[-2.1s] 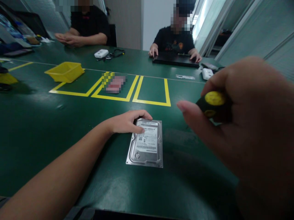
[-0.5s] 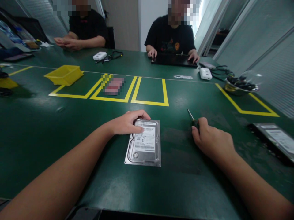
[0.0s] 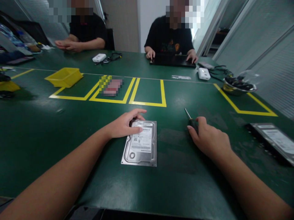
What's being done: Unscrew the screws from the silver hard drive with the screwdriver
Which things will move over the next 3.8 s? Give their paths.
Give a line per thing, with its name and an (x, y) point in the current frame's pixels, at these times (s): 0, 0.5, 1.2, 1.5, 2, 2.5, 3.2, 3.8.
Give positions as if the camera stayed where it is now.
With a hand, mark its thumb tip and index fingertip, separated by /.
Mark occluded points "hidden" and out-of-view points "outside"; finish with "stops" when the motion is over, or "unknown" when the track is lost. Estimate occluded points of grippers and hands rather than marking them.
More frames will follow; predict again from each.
black and yellow screwdriver: (192, 123) (195, 123) (200, 121) (198, 119) (197, 118) (196, 122) (199, 121) (199, 121)
left hand: (143, 130)/(147, 112) (140, 121)/(142, 115) (142, 119)/(141, 117) (141, 119)/(142, 117) (140, 118)/(141, 117) (137, 113)/(138, 113) stops
right hand: (190, 126)/(197, 125) (195, 126)/(200, 125) (200, 124)/(204, 120) (196, 125)/(199, 119) (195, 126)/(196, 118) (195, 128)/(196, 117) (227, 135)/(226, 127) (225, 135)/(222, 133)

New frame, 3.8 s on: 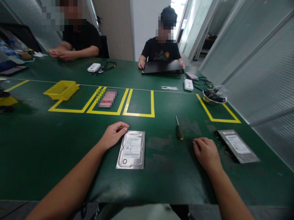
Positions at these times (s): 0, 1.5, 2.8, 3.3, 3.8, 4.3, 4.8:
left hand: (128, 129)/(128, 127) (126, 126)/(127, 126) (125, 125)/(127, 125) (117, 127)/(118, 128) (109, 127)/(109, 128) stops
right hand: (195, 142)/(194, 140) (211, 144)/(213, 140) (212, 148)/(218, 147) (203, 139)/(204, 141) (147, 144)/(147, 149) (153, 141)/(154, 151) (151, 140)/(152, 150)

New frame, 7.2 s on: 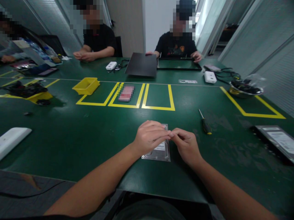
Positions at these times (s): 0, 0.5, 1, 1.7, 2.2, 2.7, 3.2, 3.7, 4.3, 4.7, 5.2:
silver hard drive: (157, 145) (157, 145) (157, 145) (157, 140) (161, 136) stops
left hand: (170, 137)/(170, 135) (169, 137)/(171, 136) (158, 124)/(158, 124) (149, 116)/(149, 119) (153, 121)/(152, 121) (152, 119)/(152, 119) (152, 120)/(152, 119) (154, 122)/(153, 121) (153, 127)/(153, 127) (154, 131)/(154, 132) (153, 131)/(154, 132)
right hand: (169, 133)/(168, 140) (171, 133)/(168, 139) (171, 141)/(166, 136) (159, 160)/(153, 143) (163, 153)/(157, 139) (160, 152)/(158, 140) (160, 153)/(157, 136) stops

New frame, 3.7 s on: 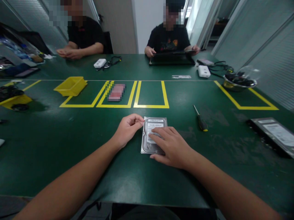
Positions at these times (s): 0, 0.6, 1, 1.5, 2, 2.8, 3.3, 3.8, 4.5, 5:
black and yellow screwdriver: (201, 120) (201, 120) (201, 120) (201, 120) (201, 120) (201, 120) (201, 120) (201, 120) (201, 112) (174, 99)
left hand: (145, 122)/(144, 122) (144, 129)/(144, 128) (145, 134)/(146, 134) (144, 133)/(146, 134) (144, 134)/(146, 135) stops
right hand: (152, 156)/(149, 136) (153, 157)/(149, 136) (154, 156)/(149, 137) (154, 157)/(149, 136) (154, 157)/(149, 137) (154, 156)/(149, 136) (173, 128)/(173, 124) (201, 123)/(205, 121) (201, 116)/(201, 113) (173, 93)/(175, 94)

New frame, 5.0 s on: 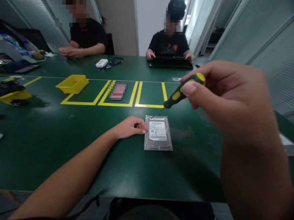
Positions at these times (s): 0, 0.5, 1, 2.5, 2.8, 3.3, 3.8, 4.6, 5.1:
black and yellow screwdriver: (181, 94) (153, 103) (147, 111) (148, 112) (148, 112) (147, 112) (145, 114) stops
right hand: (181, 87)/(181, 90) (152, 107)/(153, 105) (146, 113)/(149, 112) (145, 117)/(149, 113) (146, 115)/(148, 111) (152, 114)/(146, 108) (153, 113)/(141, 111) (152, 111)/(142, 111) (156, 111)/(141, 110)

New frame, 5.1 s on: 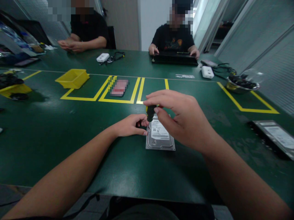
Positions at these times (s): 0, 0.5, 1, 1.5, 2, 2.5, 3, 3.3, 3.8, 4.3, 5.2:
right hand: (161, 109)/(144, 107) (155, 110)/(152, 110) (158, 109)/(147, 106) (159, 108)/(144, 106) (157, 111)/(144, 105) (155, 110)/(146, 110) (154, 113)/(143, 109) (156, 112)/(142, 108) (157, 112)/(143, 109) (153, 114)/(140, 109) (152, 117)/(139, 111)

